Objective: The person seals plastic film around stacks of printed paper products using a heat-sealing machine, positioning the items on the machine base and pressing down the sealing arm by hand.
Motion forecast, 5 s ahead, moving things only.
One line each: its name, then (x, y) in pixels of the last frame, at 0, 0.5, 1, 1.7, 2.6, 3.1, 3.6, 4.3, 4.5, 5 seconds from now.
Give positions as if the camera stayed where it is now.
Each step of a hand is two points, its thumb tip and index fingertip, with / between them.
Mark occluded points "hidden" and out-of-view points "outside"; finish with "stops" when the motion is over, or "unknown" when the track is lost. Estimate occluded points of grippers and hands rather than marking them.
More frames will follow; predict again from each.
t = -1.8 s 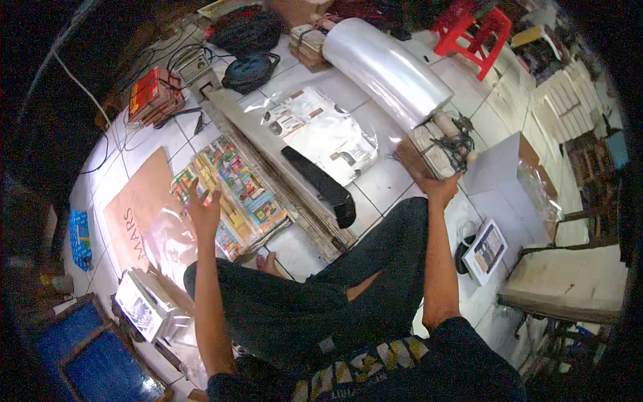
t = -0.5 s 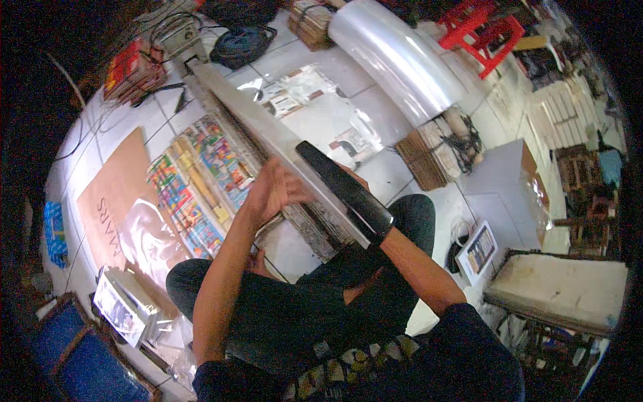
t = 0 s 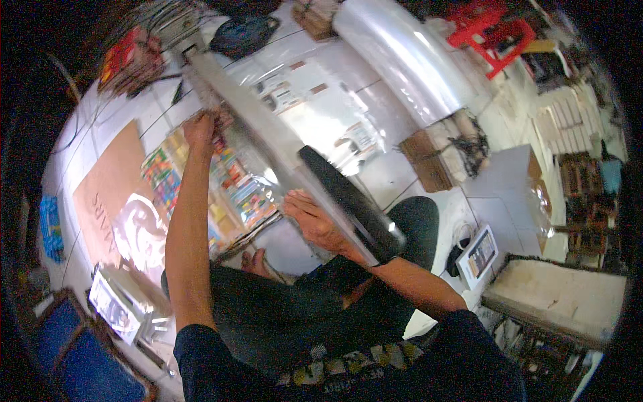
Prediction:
heat sealer arm with black handle: (297, 163) (297, 163) (297, 163) (297, 163) (264, 151) (261, 155) (292, 149) stops
large roll of clear plastic film: (404, 58) (395, 58) (401, 56) (401, 56) (401, 56) (401, 56) (401, 56) (401, 56) (398, 55) (382, 59)
clear plastic film sheet: (266, 151) (227, 178) (218, 183) (226, 187) (217, 184) (215, 183) (145, 243) (141, 239) stops
clear plastic film sheet: hidden hidden hidden hidden hidden hidden hidden hidden (282, 151) (220, 184)
left hand: (218, 106)/(223, 111) (174, 150)/(169, 140) (170, 165)/(148, 149) (228, 209)/(207, 144) (233, 222)/(202, 150) (226, 226)/(197, 155) (153, 296)/(135, 242) (257, 99)/(266, 96) (227, 115)/(227, 121) (178, 166)/(170, 167)
right hand: (298, 216)/(290, 203) (248, 257)/(234, 249) (238, 266)/(226, 260) (229, 265)/(227, 262) (305, 273)/(323, 255) (304, 270)/(322, 257) (353, 159)/(346, 143) (330, 199)/(325, 186) (294, 222)/(278, 218) (238, 266)/(227, 258)

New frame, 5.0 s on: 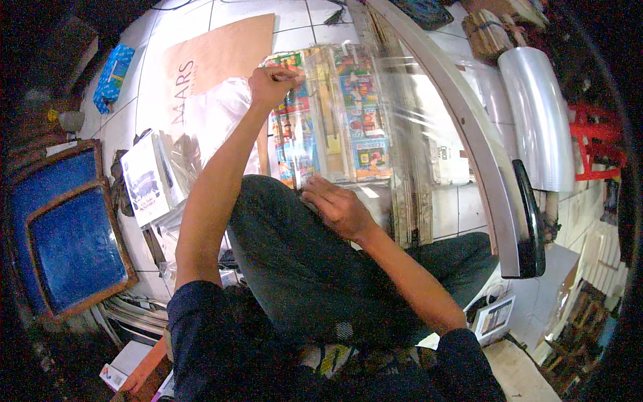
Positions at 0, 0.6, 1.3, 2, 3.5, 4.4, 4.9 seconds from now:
heat sealer arm with black handle: (474, 136) (474, 136) (416, 110) (453, 115) (468, 128) stops
clear plastic film sheet: (342, 121) (340, 119) (332, 118) (305, 120) (220, 137) (224, 120) (224, 120)
left hand: (303, 79)/(292, 76) (337, 147)/(335, 69) (335, 154)/(333, 72) (300, 176)/(311, 111) (186, 116)/(171, 117) (206, 159)/(190, 158) (374, 150)/(364, 142)
right hand: (316, 206)/(309, 193) (305, 202)/(295, 191) (391, 248)/(415, 236) (460, 260)/(460, 253) (455, 234)/(450, 243) (451, 233)/(452, 235) (428, 187)/(433, 171)

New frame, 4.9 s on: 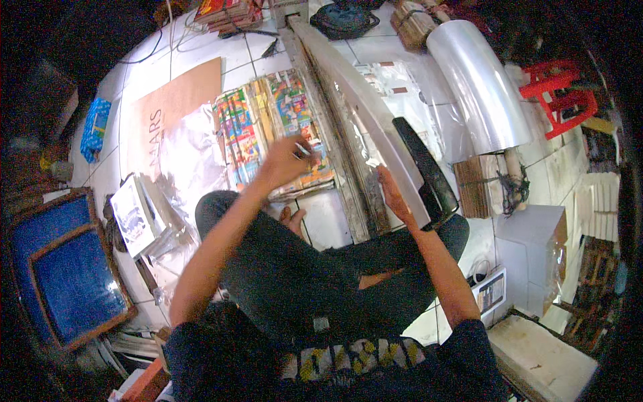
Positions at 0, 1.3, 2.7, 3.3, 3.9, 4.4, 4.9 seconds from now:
left hand: (315, 158)/(307, 153) (310, 112)/(293, 92) (210, 163)/(216, 161) (138, 247)/(133, 237) (440, 159)/(443, 146) (417, 151)/(421, 125) (455, 151)/(453, 144)
right hand: (381, 181)/(384, 166) (396, 126)/(394, 123) (465, 196)/(441, 159) (509, 228)/(508, 229) (454, 177)/(451, 170) (443, 149)/(439, 148) (437, 153)/(440, 150)

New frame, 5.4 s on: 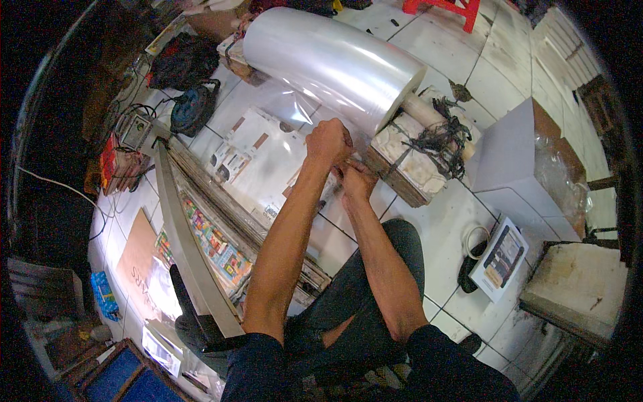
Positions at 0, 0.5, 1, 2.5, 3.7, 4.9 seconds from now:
heat sealer arm with black handle: (179, 239) (179, 239) (179, 239) (179, 239) (179, 239) (222, 220)
large roll of clear plastic film: (334, 66) (334, 66) (327, 66) (304, 71) (312, 68) (312, 68)
clear plastic film sheet: hidden hidden hidden (248, 201) (212, 248) (210, 250)
left hand: (344, 148)/(344, 143) (344, 133)/(343, 127) (307, 214)/(312, 234) (211, 161)/(217, 163) (190, 237)/(165, 225) (233, 274)/(188, 227)
right hand: (342, 159)/(341, 158) (342, 159)/(340, 160) (314, 185)/(313, 187) (278, 253)/(271, 250) (245, 309)/(234, 307) (295, 315)/(307, 302)

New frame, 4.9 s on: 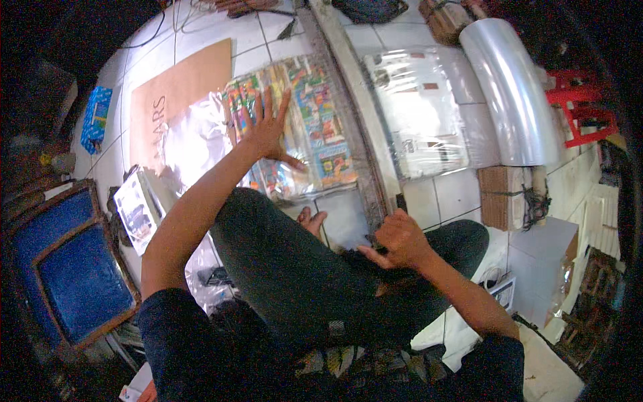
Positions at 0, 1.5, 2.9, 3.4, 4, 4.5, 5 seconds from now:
heat sealer arm with black handle: (364, 116) (416, 125) stops
clear plastic film sheet: (293, 131) (289, 134) (293, 155) (293, 157) (298, 157) (295, 157) (292, 150)
left hand: (299, 170)/(286, 92) (268, 175)/(274, 156) (252, 126)/(243, 129) (251, 126)/(240, 130) (257, 127)/(241, 132) (251, 126)/(242, 129) (246, 125)/(241, 127)
right hand: (363, 251)/(388, 245) (348, 165)/(347, 153) (335, 119)/(337, 124) (333, 125)/(356, 118) (341, 127)/(352, 126) (343, 135)/(361, 126) (334, 133)/(353, 121)

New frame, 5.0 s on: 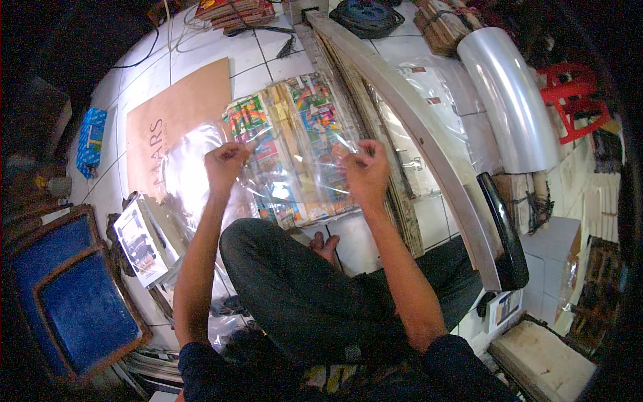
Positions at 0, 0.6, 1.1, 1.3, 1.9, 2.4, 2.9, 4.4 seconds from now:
heat sealer arm with black handle: (434, 149) (434, 149) (434, 149) (434, 149) (434, 149) (434, 149) (434, 149) (375, 138)
clear plastic film sheet: (296, 173) (197, 194) (197, 178) stops
clear plastic film sheet: hidden hidden hidden hidden (365, 145) (306, 157) stops
left hand: (249, 149)/(244, 151) (173, 265)/(169, 260) (269, 204)/(265, 187) (405, 129)/(421, 144) (309, 87)/(303, 91) (259, 114)/(249, 109) (274, 115)/(251, 88) (295, 199)/(282, 117)
right hand: (341, 154)/(360, 142) (369, 208)/(370, 188) (430, 190)/(431, 175) (438, 201)/(439, 180) (360, 222)/(350, 211) (300, 241)/(288, 229) (303, 238)/(292, 229) (378, 272)/(396, 266)

